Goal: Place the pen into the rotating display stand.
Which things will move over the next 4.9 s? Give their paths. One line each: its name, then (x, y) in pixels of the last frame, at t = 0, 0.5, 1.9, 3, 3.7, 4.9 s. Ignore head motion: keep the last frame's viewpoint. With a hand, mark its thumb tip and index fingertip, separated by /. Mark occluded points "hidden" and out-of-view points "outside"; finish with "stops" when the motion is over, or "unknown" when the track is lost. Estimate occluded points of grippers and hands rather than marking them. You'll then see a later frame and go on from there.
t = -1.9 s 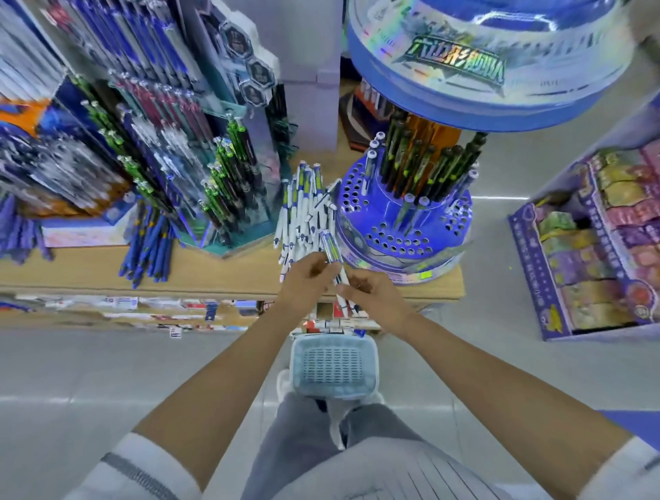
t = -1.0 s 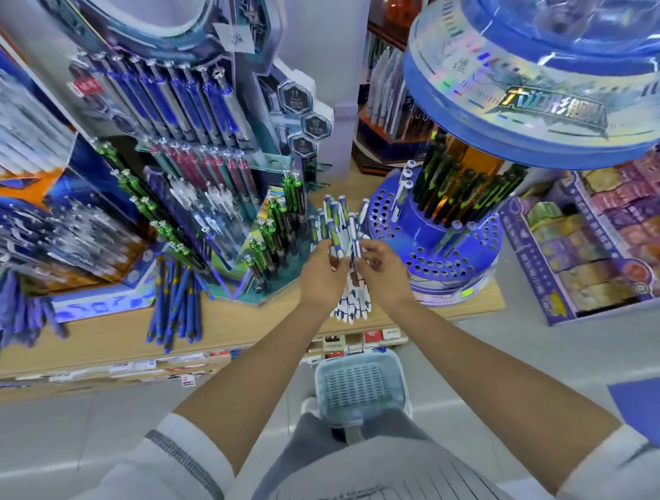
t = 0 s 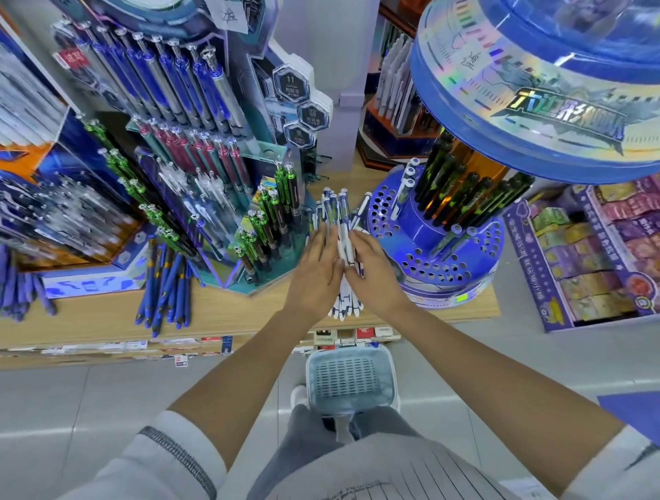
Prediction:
pile of white pens: (341, 250) (337, 251) (337, 250) (326, 255) stops
left hand: (339, 255)/(331, 222) (334, 266)/(324, 232) (328, 298)/(336, 278) (459, 352)/(442, 310) (573, 284)/(537, 263) (518, 141)/(488, 135)
right hand: (348, 265)/(348, 233) (346, 272)/(345, 234) (364, 293)/(360, 271) (499, 342)/(488, 309) (555, 260)/(530, 244) (491, 123)/(471, 124)

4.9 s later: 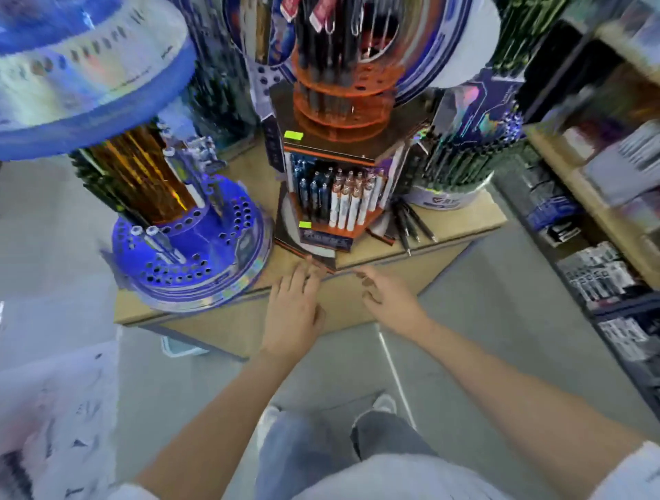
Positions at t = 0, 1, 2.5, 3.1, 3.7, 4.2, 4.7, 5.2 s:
bunch of black pens: (410, 224) (410, 224) (412, 213) (424, 214) (419, 216) (429, 251) (406, 248) (360, 232)
left hand: (315, 311)/(318, 276) (354, 277)/(351, 234) (404, 248)/(397, 250) (392, 253)/(403, 259) (393, 255)/(400, 262) (422, 250)/(426, 261) (389, 258)/(391, 268) (328, 261)/(336, 266)
right hand: (364, 297)/(351, 271) (402, 236)/(391, 210) (415, 232)/(432, 235) (422, 236)/(425, 234) (416, 236)/(428, 242) (434, 272)/(435, 274) (412, 262)/(413, 266) (371, 260)/(373, 262)

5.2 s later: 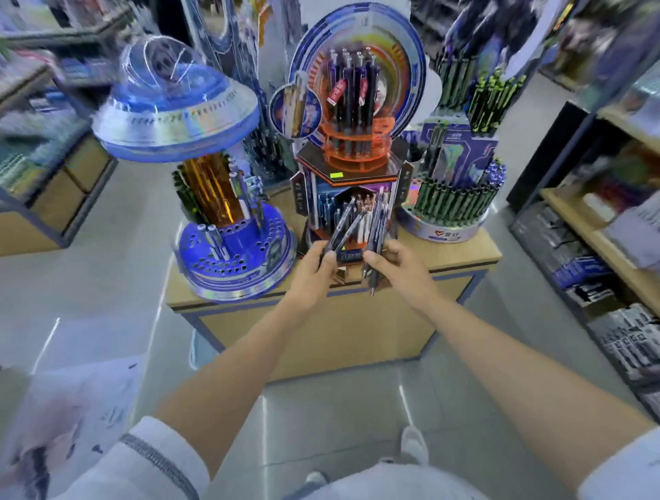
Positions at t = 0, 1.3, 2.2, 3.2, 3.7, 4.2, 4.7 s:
bunch of black pens: (356, 229) (344, 146) (333, 98) (334, 98) (346, 104) (343, 100) (342, 98)
black pen: hidden (392, 151) (400, 65) (380, 107) hidden hidden hidden
black pen: hidden hidden hidden hidden hidden (428, 62) (408, 72)
left hand: (332, 251)/(338, 256) (342, 170)/(342, 179) (321, 126)/(319, 135) (323, 125)/(324, 133) (334, 129)/(337, 137) stops
right hand: (363, 251)/(367, 257) (379, 171)/(371, 159) (383, 83)/(385, 95) (380, 109)/(380, 97) (376, 99)/(369, 122) (423, 60)/(418, 70) (403, 70)/(403, 72)

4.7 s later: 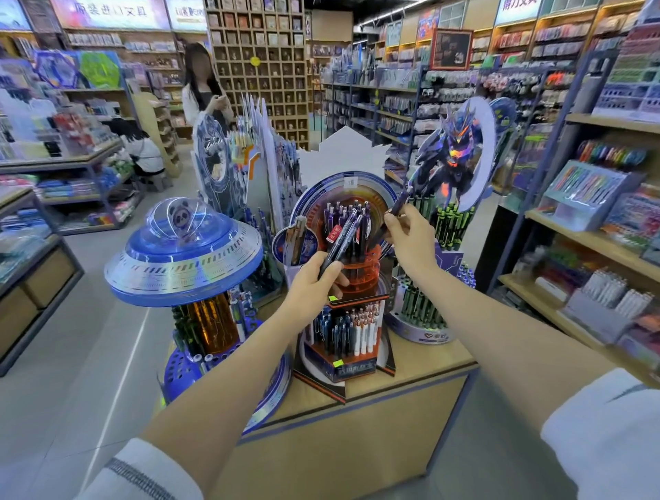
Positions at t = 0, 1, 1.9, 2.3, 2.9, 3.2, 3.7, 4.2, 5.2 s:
black pen: hidden hidden (353, 247) (360, 248) (418, 220) (385, 225) (377, 229) (374, 224) (374, 224)
left hand: (338, 262)/(341, 268) (348, 267)/(353, 273) (343, 263)/(354, 263) (349, 264)/(358, 263) (354, 277)/(335, 245) (351, 274)/(335, 243) (348, 271)/(336, 243) (345, 267)/(336, 241) (346, 263)/(338, 243)
right hand: (386, 215)/(386, 217) (367, 244)/(367, 252) (376, 230)/(375, 229) (380, 241)/(379, 249) (419, 214)/(416, 217) (388, 224)/(391, 233) (374, 232)/(375, 228) (380, 231)/(375, 212) (375, 227)/(370, 200)

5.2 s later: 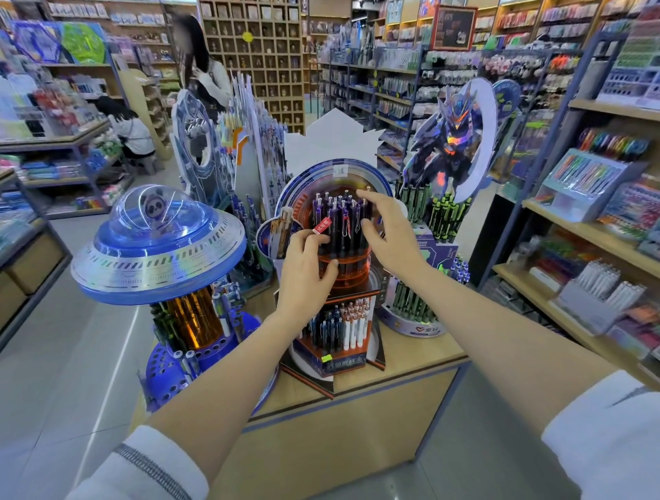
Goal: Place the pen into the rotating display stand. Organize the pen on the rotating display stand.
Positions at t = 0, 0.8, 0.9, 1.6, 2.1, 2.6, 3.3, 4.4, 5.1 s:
pile of white pens: hidden hidden hidden (191, 305) (191, 305) (191, 305) (191, 305) (184, 287) (177, 282)
left hand: (333, 258)/(326, 236) (243, 436)/(237, 414) (210, 458)/(202, 436) (118, 457)/(140, 424) (109, 428)/(138, 406) (103, 394)/(136, 379) (150, 308)/(161, 305) (193, 300)/(183, 299) (195, 300)/(200, 301)
right hand: (365, 219)/(360, 190) (304, 415)/(293, 390) (280, 435)/(273, 405) (178, 454)/(175, 447) (129, 444)/(138, 432) (95, 416)/(121, 408) (122, 346)/(134, 338) (192, 303)/(189, 304) (178, 307)/(174, 307)

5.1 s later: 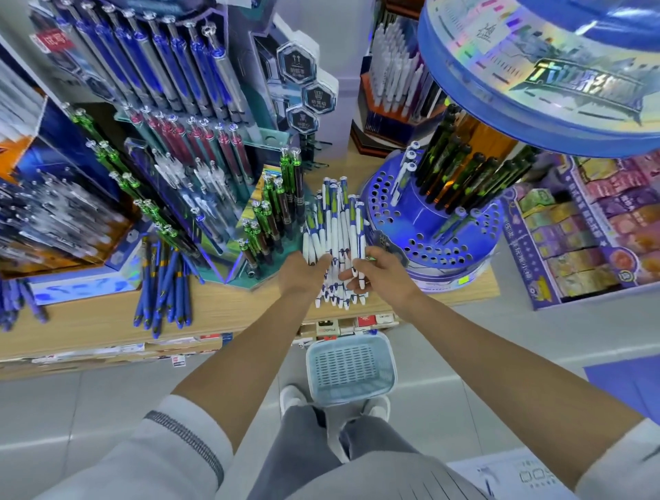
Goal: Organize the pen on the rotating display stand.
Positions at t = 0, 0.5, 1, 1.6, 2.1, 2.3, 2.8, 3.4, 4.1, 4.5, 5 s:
handful of white pens: (315, 235) (309, 240) (308, 243) (307, 248) (306, 254) (306, 258) (300, 272) (291, 277) (315, 303) (338, 326) (318, 359)
handful of white pens: (358, 237) (358, 238) (349, 233) (346, 232) (346, 242) (349, 246) (336, 267) (326, 274) (347, 269) (365, 286) (349, 295)
left hand: (327, 250)/(305, 260) (316, 254)/(307, 266) (312, 262)/(315, 266) (309, 268)/(316, 269) (303, 276)/(310, 273) (302, 280)/(308, 276) (297, 294)/(305, 294) (288, 302)/(297, 301) (311, 329)/(316, 328) (346, 355)/(348, 342) (325, 375)/(328, 379)
right hand: (354, 260)/(357, 263) (354, 259)/(354, 262) (342, 251)/(348, 265) (338, 253)/(340, 262) (340, 266)/(338, 271) (344, 269)/(339, 271) (332, 291)/(331, 292) (322, 302)/(318, 301) (336, 299)/(328, 296) (356, 320)/(346, 316) (339, 328)/(327, 319)

